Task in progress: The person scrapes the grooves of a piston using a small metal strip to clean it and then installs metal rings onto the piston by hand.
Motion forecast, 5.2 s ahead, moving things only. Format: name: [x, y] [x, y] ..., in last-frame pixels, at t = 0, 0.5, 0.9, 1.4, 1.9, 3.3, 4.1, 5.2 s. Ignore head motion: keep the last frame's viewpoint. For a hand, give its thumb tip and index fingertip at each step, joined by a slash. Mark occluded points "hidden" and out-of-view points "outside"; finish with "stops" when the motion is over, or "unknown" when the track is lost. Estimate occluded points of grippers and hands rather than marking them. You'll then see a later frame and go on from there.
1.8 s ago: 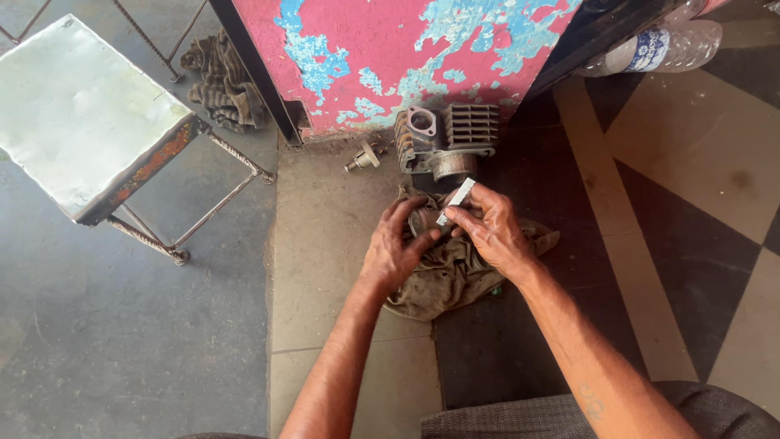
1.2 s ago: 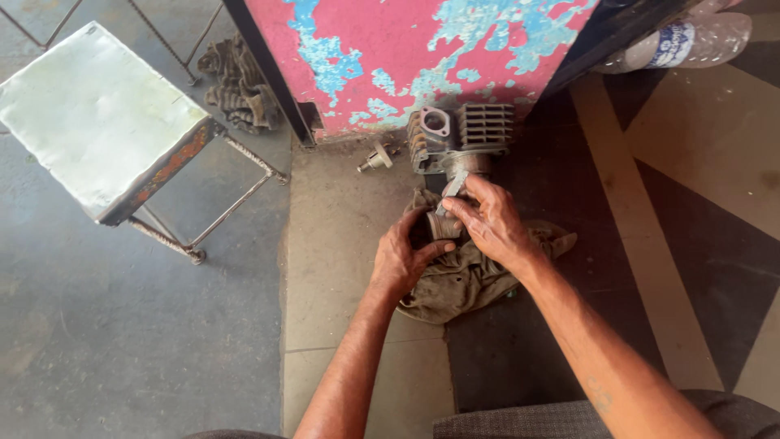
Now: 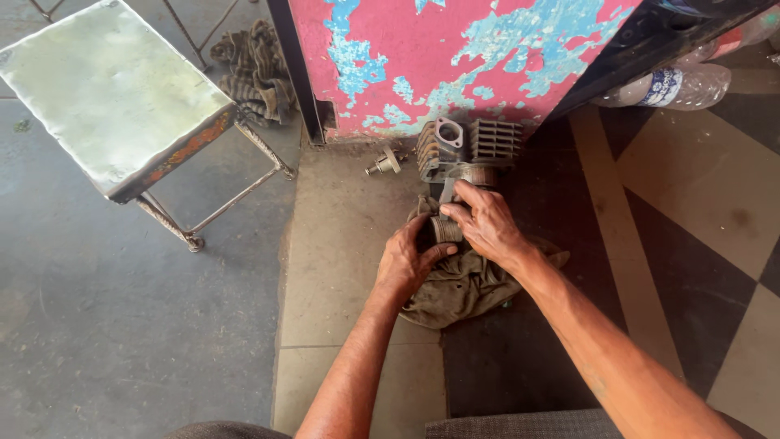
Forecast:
small flat metal strip: [447, 194] [459, 197] [448, 191] [462, 196] [463, 197] [455, 203] [465, 200] [449, 198]

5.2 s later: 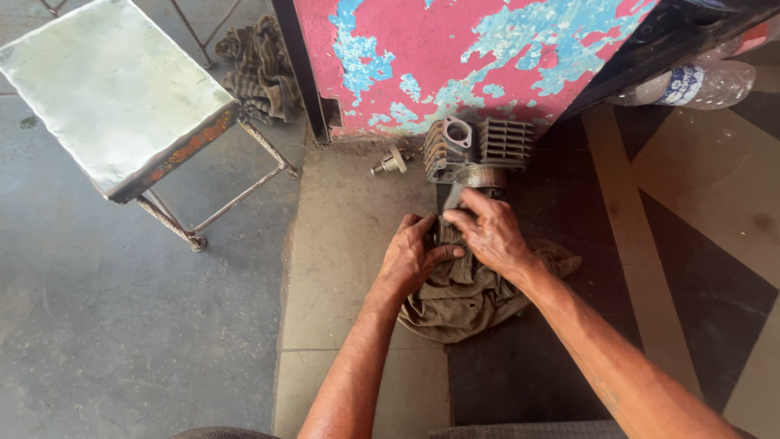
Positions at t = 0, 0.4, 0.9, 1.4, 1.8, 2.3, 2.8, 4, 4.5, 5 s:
small flat metal strip: [452, 200] [453, 194] [453, 204] [449, 204] [452, 206] [469, 202] [465, 201] [446, 207] [444, 212] [445, 216]
right hand: [446, 211]/[453, 206] [447, 208]/[455, 203] [445, 215]/[452, 210] [445, 218]/[446, 209] [443, 219]/[445, 212] [462, 211]/[461, 206] [457, 214]/[461, 213] [444, 217]/[452, 214] [439, 224]/[444, 219] [438, 223]/[445, 219]

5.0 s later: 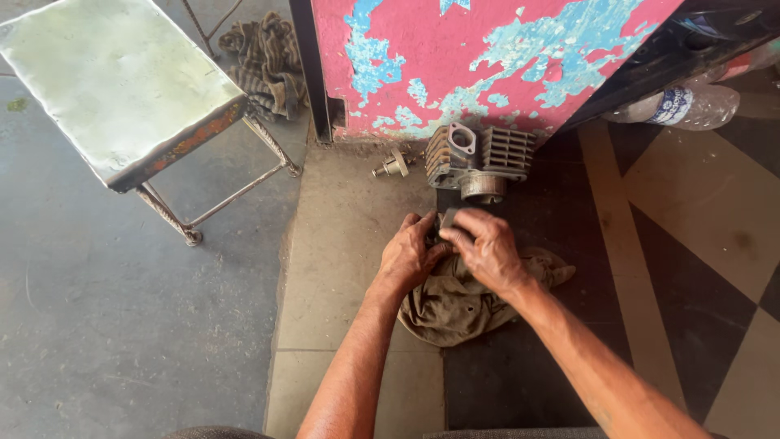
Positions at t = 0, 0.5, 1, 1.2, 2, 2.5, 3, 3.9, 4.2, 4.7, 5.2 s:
grooved metal piston: [441, 229] [447, 227] [439, 227] [441, 231] [381, 200] [462, 244] [456, 238] [451, 237] stops
small flat metal strip: [447, 219] [456, 207] [481, 213] [481, 228] [485, 254] [507, 235] [492, 206] [477, 203] [476, 200] [470, 201] [466, 202]
left hand: [455, 245]/[433, 207] [457, 249]/[432, 212] [441, 234]/[431, 203] [447, 259]/[437, 209] [400, 192]/[388, 183] [478, 266]/[455, 223] [472, 255]/[449, 228] [460, 254]/[445, 229] stops
right hand: [441, 226]/[447, 222] [448, 222]/[453, 215] [470, 221]/[472, 219] [471, 238]/[469, 233] [476, 267]/[476, 262] [499, 237]/[495, 236] [479, 211]/[479, 211] [465, 209]/[474, 210] [461, 209]/[470, 209] stops

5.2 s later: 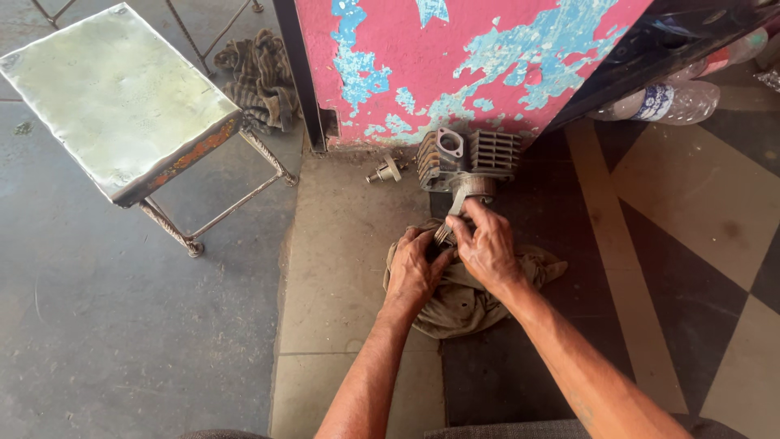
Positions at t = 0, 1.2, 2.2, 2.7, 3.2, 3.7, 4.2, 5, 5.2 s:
right hand: [450, 216]/[460, 214] [448, 208]/[461, 211] [449, 209]/[464, 213] [444, 212]/[455, 210] [462, 207]/[468, 207] [456, 205]/[465, 209] [447, 209]/[457, 209] stops

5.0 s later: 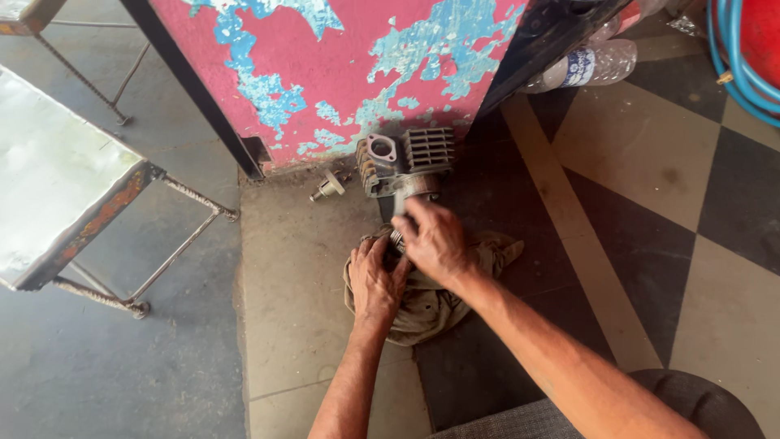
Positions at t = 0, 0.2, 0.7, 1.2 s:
grooved metal piston: [396, 244] [396, 243] [396, 243] [417, 242]
small flat metal strip: [400, 205] [397, 207] [402, 203] [448, 204]
left hand: [406, 259]/[385, 237] [404, 262]/[386, 235] [406, 259]/[384, 235] [424, 264]/[404, 236]
right hand: [394, 219]/[406, 217] [393, 220]/[403, 219] [394, 218]/[406, 218] [435, 213]/[439, 217]

